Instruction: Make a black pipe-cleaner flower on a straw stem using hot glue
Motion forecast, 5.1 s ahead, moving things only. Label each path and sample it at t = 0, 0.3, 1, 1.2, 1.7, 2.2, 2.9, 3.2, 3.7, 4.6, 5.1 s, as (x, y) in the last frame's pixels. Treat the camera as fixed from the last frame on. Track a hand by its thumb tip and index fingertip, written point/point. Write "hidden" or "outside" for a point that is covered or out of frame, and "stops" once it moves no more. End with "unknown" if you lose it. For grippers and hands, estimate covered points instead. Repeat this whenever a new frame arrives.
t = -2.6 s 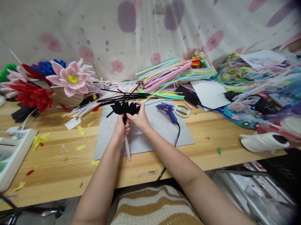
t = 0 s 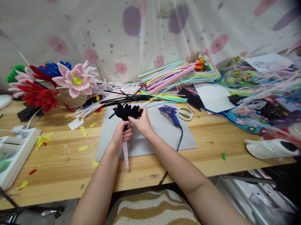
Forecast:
black pipe-cleaner flower on pink straw stem: (126, 115) (126, 114) (126, 114) (127, 115) (133, 117) (134, 117) (133, 116) (133, 116) (131, 116) (120, 113) (118, 105)
left hand: (130, 122)/(129, 126) (128, 118)/(129, 126) (126, 117)/(129, 126) (128, 117)/(128, 123) (132, 121)/(129, 121) (132, 120)/(130, 121) (130, 120)/(127, 119) (131, 120)/(128, 119) (130, 120)/(126, 119) (122, 116)/(123, 118) (118, 109)/(116, 111)
right hand: (129, 117)/(138, 109) (129, 116)/(138, 109) (135, 120)/(136, 105) (135, 123)/(131, 108) (138, 126)/(136, 110) (138, 127)/(138, 114) (137, 126)/(136, 113) (137, 126)/(137, 111) (135, 126)/(134, 111) (151, 111)/(149, 114) (149, 117)/(154, 122)

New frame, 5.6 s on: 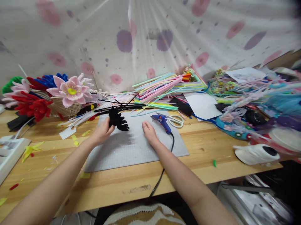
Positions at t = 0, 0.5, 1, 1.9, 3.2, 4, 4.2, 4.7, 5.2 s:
black pipe-cleaner flower on pink straw stem: (116, 120) (112, 124) (109, 129) (112, 130) hidden (116, 122) (114, 122) (111, 122) (108, 121)
left hand: (114, 124)/(114, 122) (112, 131)/(109, 124) (110, 134)/(107, 127) (110, 136)/(107, 126) unknown
right hand: (142, 123)/(144, 128) (129, 120)/(126, 131) (125, 125)/(128, 128) (134, 118)/(136, 124) (141, 119)/(141, 124) (128, 136)/(130, 138) (127, 137)/(128, 138) (122, 134)/(123, 135) (116, 136)/(122, 135)

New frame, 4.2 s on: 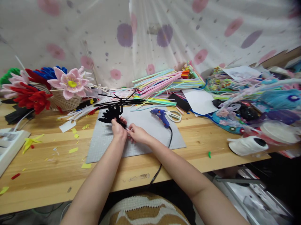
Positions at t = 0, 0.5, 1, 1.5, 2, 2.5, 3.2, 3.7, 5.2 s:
black pipe-cleaner flower on pink straw stem: (114, 116) (111, 115) (109, 114) (108, 113) (110, 114) (107, 114) (110, 115) (112, 112) (114, 110)
left hand: (116, 118)/(119, 118) (113, 118)/(115, 119) (111, 117)/(112, 117) (108, 116)/(110, 116) (111, 117)/(113, 118) (107, 117)/(109, 118) (109, 117)/(113, 116) (117, 117)/(119, 116) (124, 118)/(125, 117)
right hand: (126, 131)/(128, 132) (122, 128)/(123, 129) (116, 129)/(121, 129) (131, 119)/(129, 125) (131, 120)/(129, 126) (130, 121)/(129, 126) (124, 126)/(125, 130) (124, 123)/(125, 127) (124, 126)/(124, 129)

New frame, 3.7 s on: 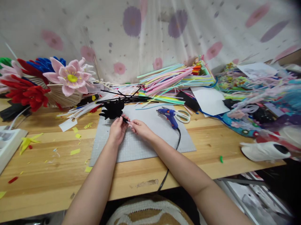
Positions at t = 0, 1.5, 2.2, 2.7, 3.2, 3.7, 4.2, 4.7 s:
black pipe-cleaner flower on pink straw stem: (116, 111) (119, 108) (107, 104) (101, 105) (101, 105) (89, 107) (97, 108) (111, 108)
left hand: (122, 116)/(124, 115) (130, 118)/(130, 116) (115, 113)/(116, 114) (110, 114)/(110, 115) (109, 114)/(108, 116) (97, 114)/(96, 112) (105, 114)/(107, 114) (113, 116)/(116, 117)
right hand: (129, 123)/(130, 128) (130, 126)/(130, 130) (127, 124)/(126, 125) (119, 112)/(115, 110) (120, 114)/(118, 114) (126, 109)/(123, 110) (104, 99)/(108, 100) (119, 115)/(120, 115)

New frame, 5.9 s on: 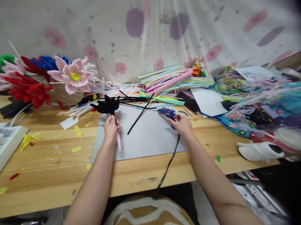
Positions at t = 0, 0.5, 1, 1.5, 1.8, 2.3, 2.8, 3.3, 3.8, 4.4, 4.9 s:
black pipe-cleaner flower on pink straw stem: (110, 108) (121, 108) (128, 107) (130, 107) (130, 106) (129, 107) (129, 106) (130, 106) (130, 106) (115, 103) (113, 104)
blue hot glue gun: (169, 114) (163, 114) (148, 116) (147, 115) (146, 115) (145, 116) (145, 116) (145, 116) (148, 114) (172, 113) (169, 113)
left hand: (115, 115)/(118, 113) (131, 121)/(128, 115) (131, 121)/(131, 117) (132, 121)/(131, 118) (132, 121)/(131, 118) (132, 121)/(132, 118) (132, 121)/(132, 118) (132, 121)/(132, 118) (132, 121)/(131, 117) (122, 117)/(121, 111) (121, 117)/(119, 111)
right hand: (166, 118)/(172, 120) (160, 119)/(159, 118) (144, 121)/(147, 123) (143, 119)/(145, 122) (142, 121)/(145, 123) (141, 121)/(144, 123) (141, 122)/(143, 123) (142, 122)/(143, 122) (144, 120)/(145, 121) (168, 116)/(171, 116) (158, 114)/(159, 105)

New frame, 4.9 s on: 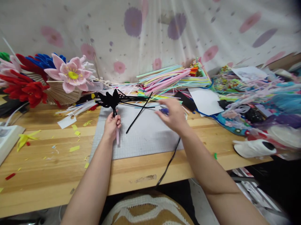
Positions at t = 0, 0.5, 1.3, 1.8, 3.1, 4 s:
black pipe-cleaner flower on pink straw stem: (112, 103) (112, 103) (121, 104) (119, 104) stops
single black pipe cleaner: (140, 113) (139, 110) (141, 102) (140, 93) (141, 88) (142, 88)
left hand: (120, 115)/(118, 110) (121, 116)/(119, 112) (119, 113)/(125, 114) (122, 114)/(127, 114) (123, 113)/(128, 117) (123, 115)/(127, 119)
right hand: (157, 113)/(157, 103) (135, 117)/(133, 117) (129, 111)/(130, 112) (125, 110)/(126, 110) (123, 110)/(125, 110) (122, 110)/(124, 111)

